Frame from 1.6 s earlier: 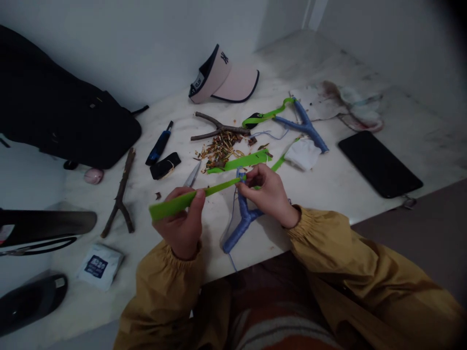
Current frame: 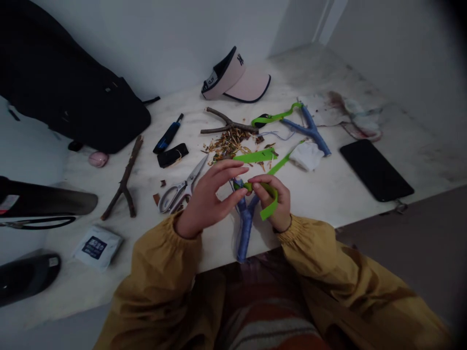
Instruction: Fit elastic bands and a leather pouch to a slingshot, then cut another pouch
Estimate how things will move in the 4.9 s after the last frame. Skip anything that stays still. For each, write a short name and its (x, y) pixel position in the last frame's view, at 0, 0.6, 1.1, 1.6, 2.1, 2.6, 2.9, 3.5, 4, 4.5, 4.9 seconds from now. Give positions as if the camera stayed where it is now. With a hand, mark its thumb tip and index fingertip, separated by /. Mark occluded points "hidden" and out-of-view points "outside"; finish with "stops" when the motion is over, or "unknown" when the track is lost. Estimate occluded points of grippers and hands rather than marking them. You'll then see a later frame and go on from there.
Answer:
blue-wrapped slingshot frame: (247, 218) (252, 220) (253, 237) (276, 230) (261, 227) (269, 226) (270, 228) (264, 224) (262, 226) (263, 233) (262, 233)
green elastic band: (272, 199) (287, 195) (306, 224) (294, 217) (308, 222) (285, 198) (293, 200) (289, 195) (288, 199) (273, 212) (274, 211)
thin blue string: (235, 185) (239, 195) (240, 212) (248, 212) (246, 207) (254, 221) (255, 223) (240, 221) (244, 228) (243, 239) (242, 238)
left hand: (247, 193)/(253, 173) (256, 196)/(256, 194) (259, 212)/(258, 215) (263, 214)/(260, 218) (259, 211)/(265, 214) (256, 200)/(256, 195) (253, 197)/(254, 191) (237, 193)/(237, 194) (233, 201)/(237, 196) (246, 203)/(251, 200) (248, 198)/(246, 206)
right hand: (253, 184)/(249, 183) (257, 193)/(261, 184) (262, 208)/(271, 224) (261, 210)/(267, 224) (261, 210)/(268, 224) (262, 190)/(263, 201) (262, 187)/(262, 194) (265, 185)/(263, 194) (255, 196)/(264, 196) (256, 197)/(268, 196) (256, 196)/(268, 195)

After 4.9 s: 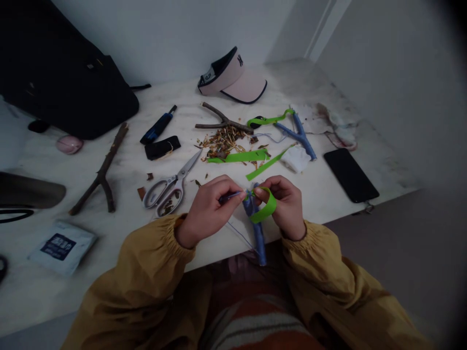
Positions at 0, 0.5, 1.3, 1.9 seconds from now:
blue-wrapped slingshot frame: (258, 227) (251, 223) (254, 220) (250, 212)
green elastic band: (269, 206) (271, 203) (248, 203) (251, 185)
blue slingshot with green bands and black pouch: (301, 137) (301, 137) (301, 137) (286, 133)
thin blue string: (238, 231) (233, 233) (230, 224) (219, 205)
left hand: (245, 193)/(243, 200) (240, 194)/(239, 198) (235, 190)/(239, 190) (235, 188)/(239, 186)

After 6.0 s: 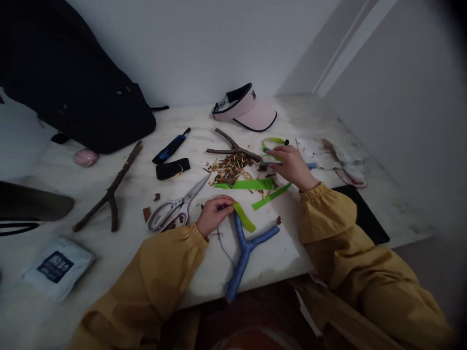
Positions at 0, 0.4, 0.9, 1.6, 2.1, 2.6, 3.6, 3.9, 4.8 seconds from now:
blue-wrapped slingshot frame: (245, 248) (245, 249) (242, 245) (239, 246) (240, 244) (242, 242) (241, 236) (242, 237) (245, 239)
green elastic band: (244, 217) (236, 202) (252, 196) (252, 198) (249, 196) (244, 203) (235, 205) (234, 207) (245, 218)
thin blue string: (223, 248) (223, 247) (221, 242) (215, 242) (220, 248) (222, 243) (224, 233) (226, 233) (234, 243)
left hand: (235, 204)/(235, 197) (234, 200)/(235, 195) (234, 206)/(234, 202) (227, 198)/(221, 208) (234, 204)/(233, 201) (238, 204)/(238, 202) (236, 194)/(237, 195) (237, 198)/(239, 197) (237, 216)/(246, 210)
right hand: (268, 163)/(266, 153) (228, 217)/(231, 203) (240, 198)/(242, 200) (240, 202)/(242, 203) (237, 199)/(239, 199) (241, 204)/(236, 205) (241, 197)/(238, 193) (241, 203)/(239, 194) (244, 209)/(243, 200)

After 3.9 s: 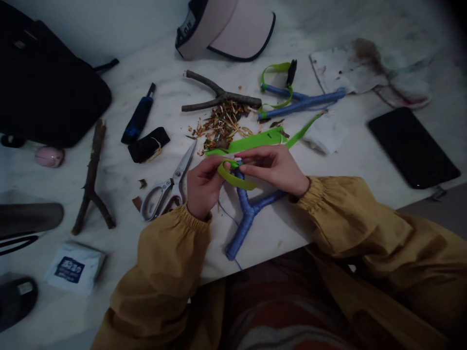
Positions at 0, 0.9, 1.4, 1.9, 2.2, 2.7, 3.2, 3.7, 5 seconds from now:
blue-wrapped slingshot frame: (248, 213) (251, 217) (255, 220) (266, 222) (256, 224) (244, 228) (246, 227) (251, 233) (241, 253)
green elastic band: (231, 178) (246, 190) (252, 196) (259, 205) (255, 203) (243, 210) (242, 211) (257, 203) (254, 226)
thin blue string: (225, 213) (236, 226) (234, 185) (234, 193) (238, 189) hidden hidden hidden (194, 236)
left hand: (231, 164)/(235, 163) (235, 189)/(245, 179) (245, 209)/(255, 199) (251, 225)/(262, 214) (245, 218)/(255, 207) (236, 203)/(246, 201) (235, 206)/(245, 200) (240, 203)/(248, 201) (200, 180)/(200, 183)
right hand: (238, 171)/(233, 159) (242, 178)/(240, 166) (249, 184)/(240, 175) (255, 194)/(249, 191) (255, 191)/(246, 191) (255, 202)/(243, 201) (252, 195)/(248, 198) (252, 192)/(241, 194) (225, 206)/(239, 191)

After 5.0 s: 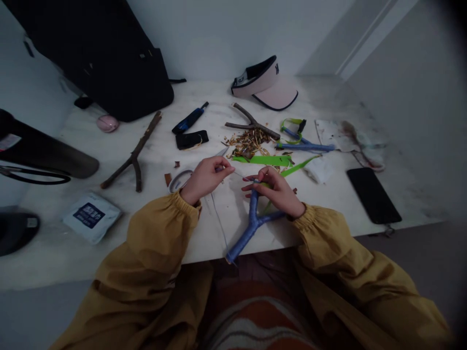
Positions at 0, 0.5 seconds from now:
silver scissors: (180, 180) (204, 172)
thin blue string: (216, 208) (228, 196)
left hand: (236, 168)/(232, 171) (195, 189)/(192, 182)

